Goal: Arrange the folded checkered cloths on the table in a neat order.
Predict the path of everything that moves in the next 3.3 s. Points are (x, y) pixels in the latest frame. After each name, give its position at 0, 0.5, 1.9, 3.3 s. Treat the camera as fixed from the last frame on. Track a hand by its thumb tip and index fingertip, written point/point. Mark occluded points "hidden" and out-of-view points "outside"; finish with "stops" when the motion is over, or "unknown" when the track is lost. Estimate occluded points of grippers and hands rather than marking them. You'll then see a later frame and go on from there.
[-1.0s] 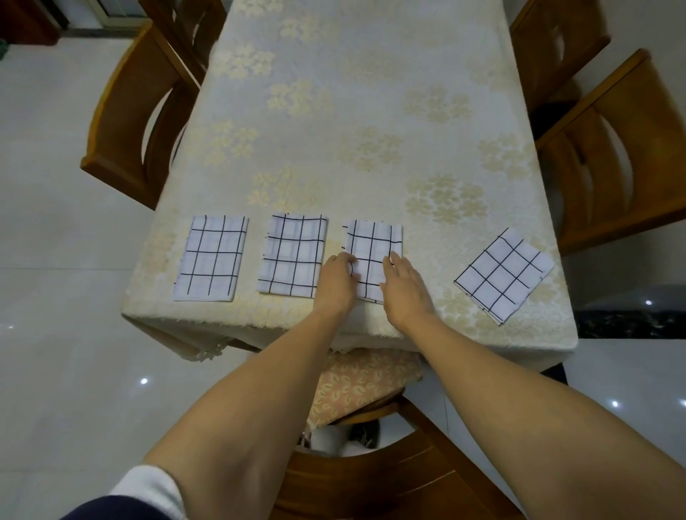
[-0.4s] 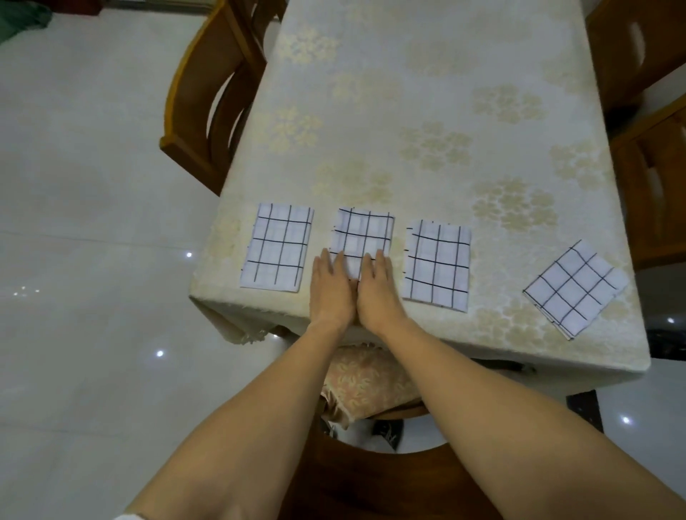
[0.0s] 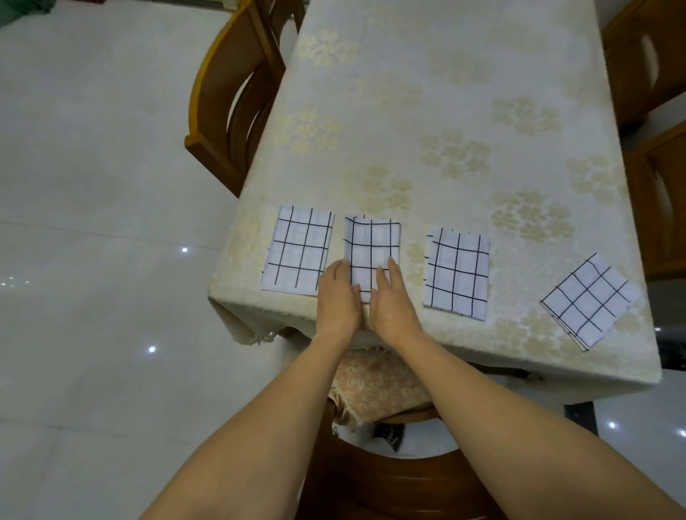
folded white checkered cloth: (457, 272) (457, 272) (442, 261) (449, 264)
folded white checkered cloth: (590, 301) (590, 301) (587, 289) (519, 265)
left hand: (352, 282)/(344, 260) (347, 278)/(343, 254) (445, 296)/(428, 257) (509, 298)/(505, 265)
right hand: (377, 294)/(386, 263) (377, 285)/(385, 260) (560, 312)/(579, 293) (527, 290)/(539, 262)

